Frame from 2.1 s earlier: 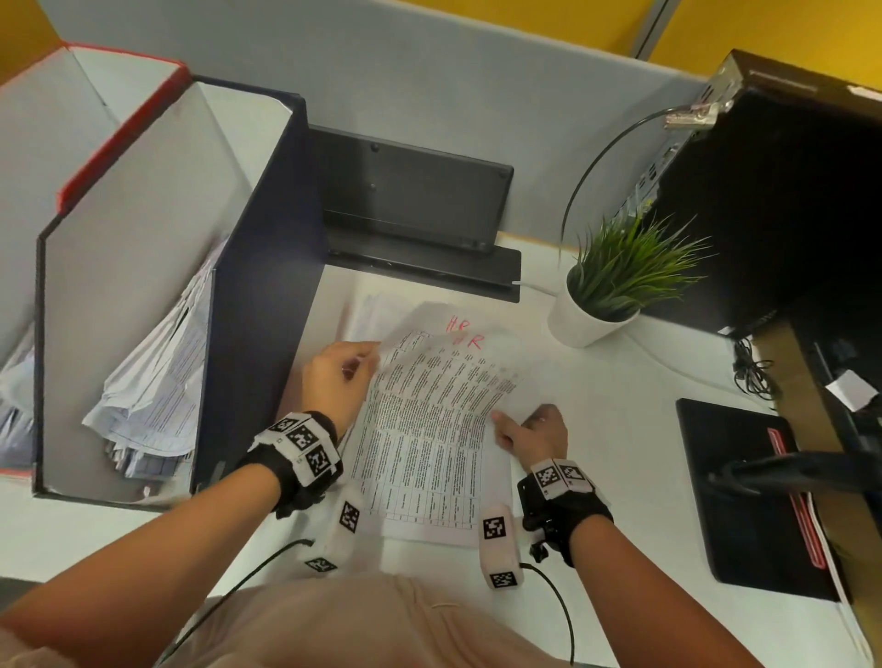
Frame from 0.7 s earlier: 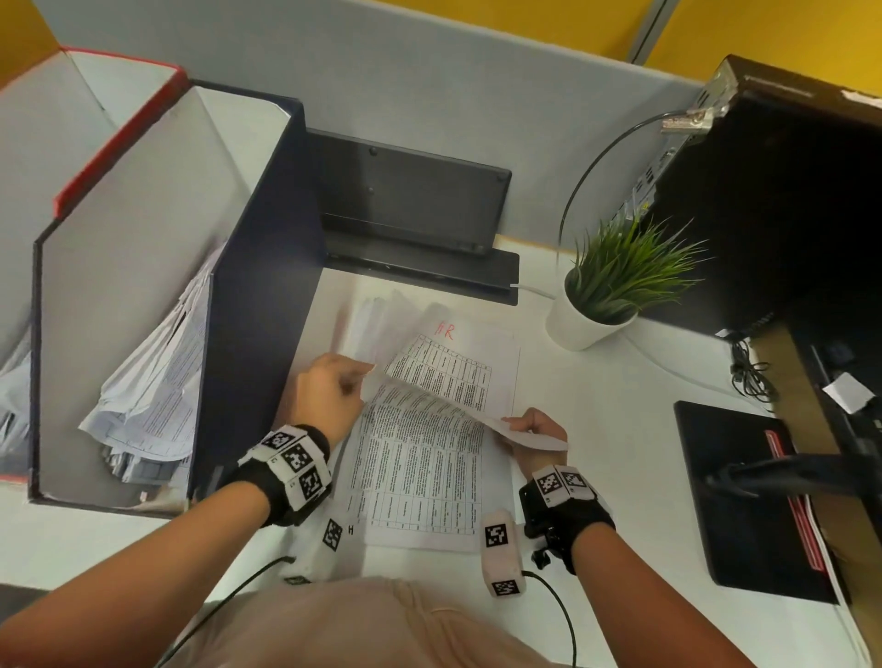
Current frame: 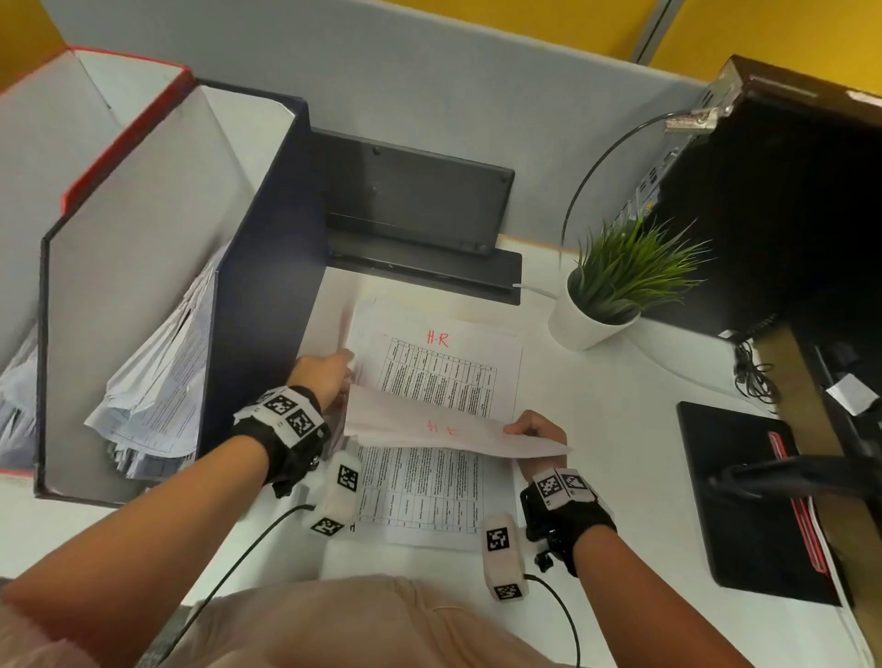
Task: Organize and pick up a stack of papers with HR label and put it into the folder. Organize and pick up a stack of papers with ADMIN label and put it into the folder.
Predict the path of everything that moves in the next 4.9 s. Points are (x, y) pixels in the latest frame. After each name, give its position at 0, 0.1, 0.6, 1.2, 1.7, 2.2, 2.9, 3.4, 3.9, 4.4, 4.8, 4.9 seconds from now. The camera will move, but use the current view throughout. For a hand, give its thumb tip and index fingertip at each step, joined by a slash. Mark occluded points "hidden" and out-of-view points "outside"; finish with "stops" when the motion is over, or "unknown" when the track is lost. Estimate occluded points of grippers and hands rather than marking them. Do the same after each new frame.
stack of HR papers: (433, 438) (433, 438) (431, 435) (435, 442) (456, 342) (451, 318) (433, 204) (3, 163) (78, 275) (47, 268) (13, 307) (13, 307)
left hand: (349, 356)/(354, 374) (370, 369)/(352, 385) (364, 384)/(359, 398) (358, 369)/(377, 371) (402, 343)/(400, 313) (388, 326)/(387, 307) (312, 264)/(308, 260) outside (14, 295)/(18, 250) outside/(10, 174) (291, 199)/(315, 179) (366, 264)/(386, 246)
right hand: (512, 438)/(520, 438) (513, 437)/(520, 438) (512, 427)/(509, 422) (488, 411)/(501, 413) (517, 336)/(529, 321) (488, 335)/(512, 314) (470, 324)/(488, 291) (461, 432)/(481, 397) (461, 456)/(482, 414) stops

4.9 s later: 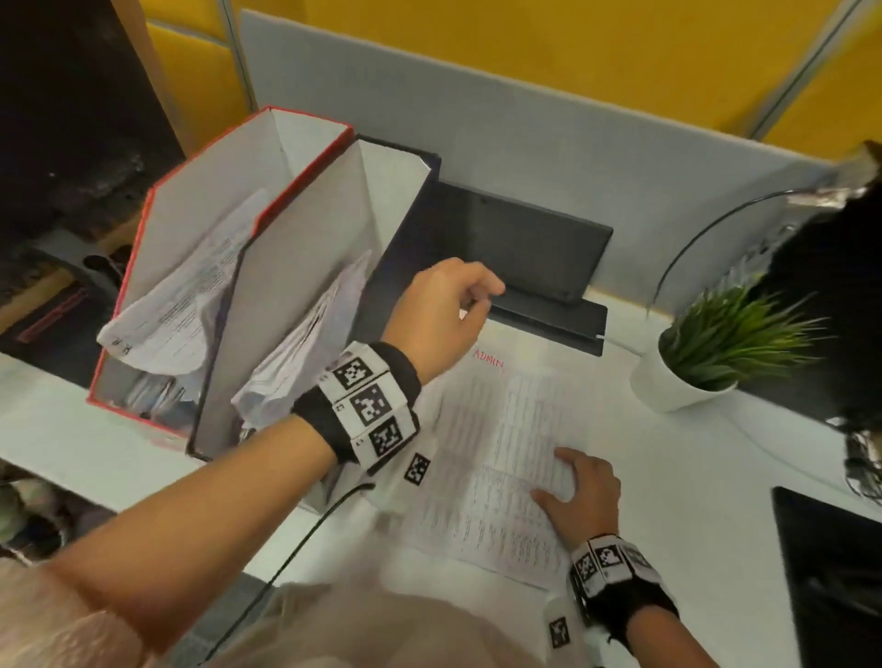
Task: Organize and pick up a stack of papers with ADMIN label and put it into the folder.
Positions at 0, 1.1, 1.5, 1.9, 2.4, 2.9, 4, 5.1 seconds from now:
stack of ADMIN papers: (493, 461) (504, 469) (506, 471) stops
left hand: (483, 299)/(503, 286) (445, 401)/(454, 406) (442, 392)/(447, 401) (465, 408)/(455, 403) (442, 420)/(451, 422) (452, 413)/(434, 416) (450, 397)/(437, 394) (445, 388)/(462, 393)
right hand: (534, 494)/(556, 454) (542, 466)/(600, 429) (575, 476)/(582, 481) (577, 485)/(583, 480) (570, 467)/(580, 473) (583, 483)/(584, 475) (581, 485)/(587, 484) (569, 465)/(609, 455)

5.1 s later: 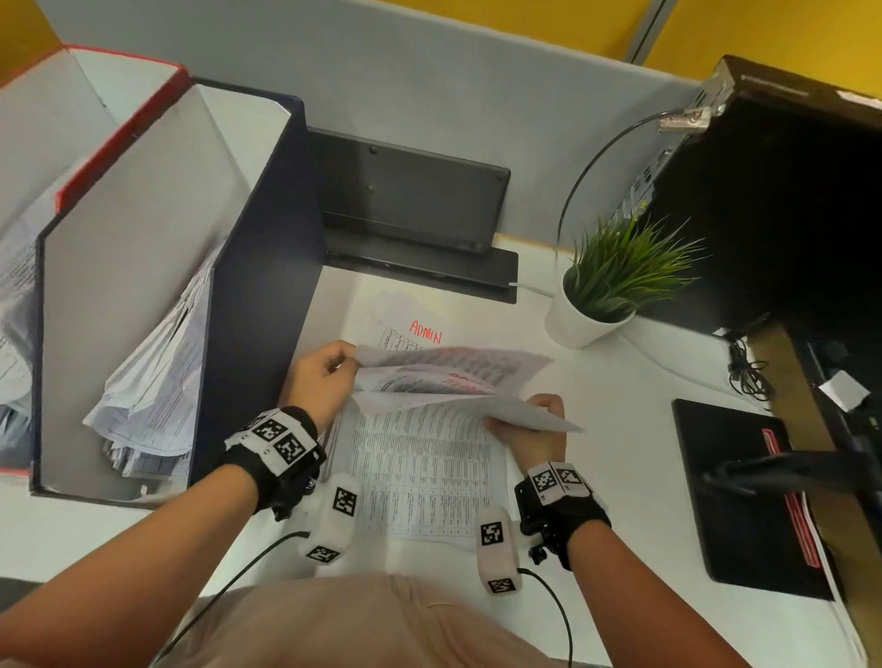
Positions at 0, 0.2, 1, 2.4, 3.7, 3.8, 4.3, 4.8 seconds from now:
stack of ADMIN papers: (430, 438) (430, 441) (434, 437) (472, 296) (342, 183) (267, 153) (189, 256) (206, 322)
left hand: (353, 362)/(370, 364) (353, 371)/(376, 372) (358, 381)/(352, 401) (404, 303)/(396, 273) (266, 211)/(248, 193) (184, 188)/(162, 160) (155, 286)/(114, 237) (190, 365)/(183, 304)
right hand: (489, 416)/(525, 399) (485, 416)/(497, 404) (514, 428)/(516, 419) (532, 299)/(553, 279) (478, 331)/(496, 313) (470, 358)/(493, 339) (475, 440)/(521, 403) (475, 443)/(519, 406)

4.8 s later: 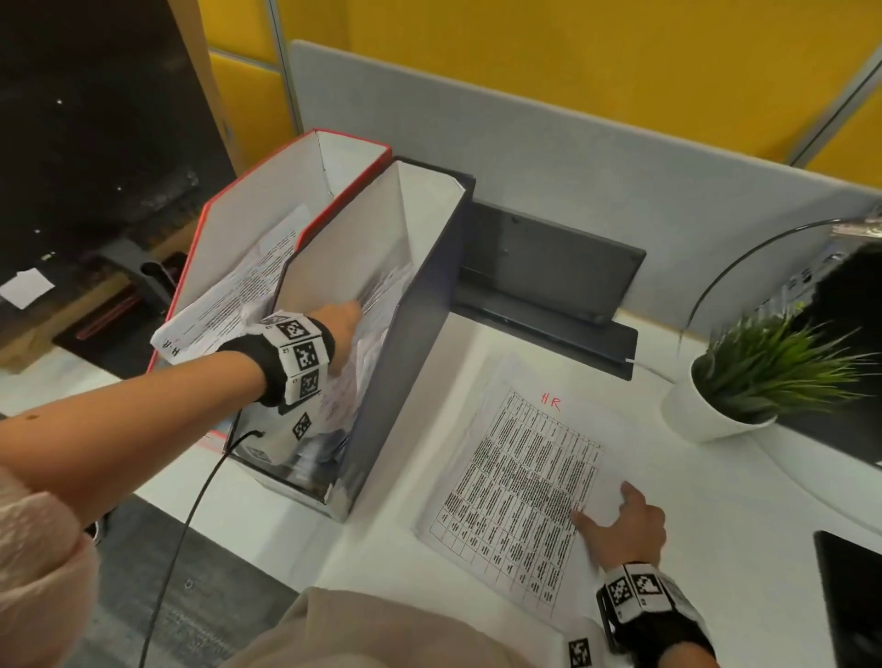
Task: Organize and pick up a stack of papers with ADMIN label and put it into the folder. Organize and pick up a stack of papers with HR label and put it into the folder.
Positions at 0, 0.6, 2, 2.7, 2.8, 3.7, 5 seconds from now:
stack of ADMIN papers: (361, 344) (314, 372) stops
stack of HR papers: (517, 489) (517, 489) (527, 497) (528, 493) (527, 493) (532, 497) (533, 507)
left hand: (342, 378)/(347, 326) (401, 250)/(410, 220) (472, 420)/(489, 421) (486, 427)/(466, 434) (482, 425)/(467, 436) (479, 409)/(468, 412) (466, 420)/(486, 430)
right hand: (571, 516)/(623, 489) (570, 516)/(622, 488) (573, 490)/(637, 459) (601, 510)/(609, 501) (587, 500)/(602, 495) (608, 516)/(611, 508) (589, 501)/(615, 481)

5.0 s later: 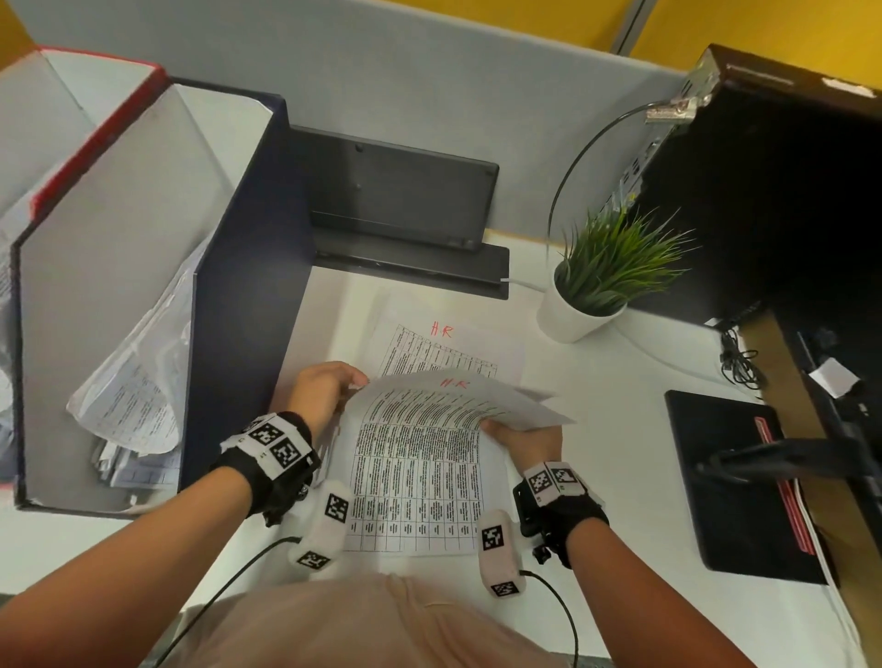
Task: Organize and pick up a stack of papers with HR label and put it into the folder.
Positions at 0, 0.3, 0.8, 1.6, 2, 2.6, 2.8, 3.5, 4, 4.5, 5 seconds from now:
stack of HR papers: (425, 448) (427, 443) (427, 452) (429, 441) (431, 439) (435, 451) (435, 454) (438, 448) (434, 449) (440, 422) (461, 336)
left hand: (345, 380)/(366, 385) (375, 379)/(358, 382) (341, 395)/(346, 408) (352, 375)/(370, 376) (382, 370)/(362, 376) (370, 371)/(381, 360) (358, 380)/(375, 381) (381, 382)/(371, 391) (355, 370)/(370, 369) (352, 334)/(372, 352) (397, 336)/(395, 304)
right hand: (481, 423)/(502, 399) (495, 426)/(495, 426) (481, 425)/(497, 429) (500, 424)/(502, 423) (516, 429)/(513, 425) (491, 417)/(509, 420) (491, 423)/(527, 398) (499, 424)/(509, 427) (488, 421)/(522, 428) (495, 395)/(517, 403) (524, 326)/(540, 312)

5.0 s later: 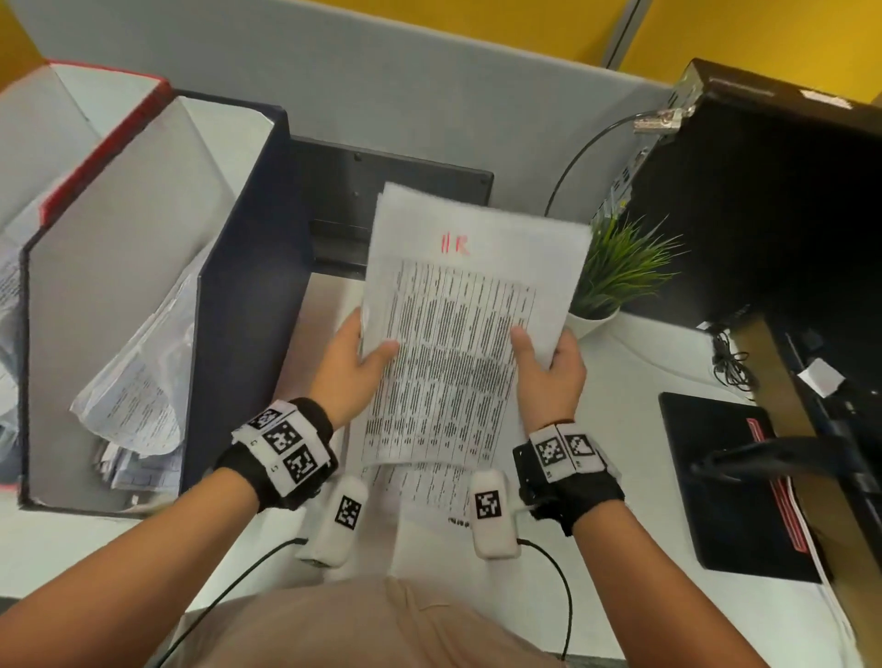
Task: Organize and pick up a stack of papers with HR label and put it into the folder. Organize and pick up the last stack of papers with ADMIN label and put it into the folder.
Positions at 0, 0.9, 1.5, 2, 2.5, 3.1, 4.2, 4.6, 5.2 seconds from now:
stack of HR papers: (458, 337) (435, 308) outside outside outside outside outside outside hidden
stack of ADMIN papers: (430, 493) (430, 493) (430, 493) (430, 493) (430, 493) (430, 493) (414, 428) stops
left hand: (395, 338)/(393, 308) (384, 328)/(377, 320) outside outside (27, 242)/(9, 198) (385, 264)/(394, 261) (356, 376)/(366, 363) (359, 374)/(370, 379) (337, 385)/(351, 388)
right hand: (519, 328)/(534, 314) (473, 327)/(501, 306) (460, 394)/(482, 369) (462, 454)/(504, 405) (468, 455)/(504, 404) (464, 459)/(501, 409) (460, 433)/(508, 389) (464, 416)/(521, 380) (492, 419)/(495, 413)

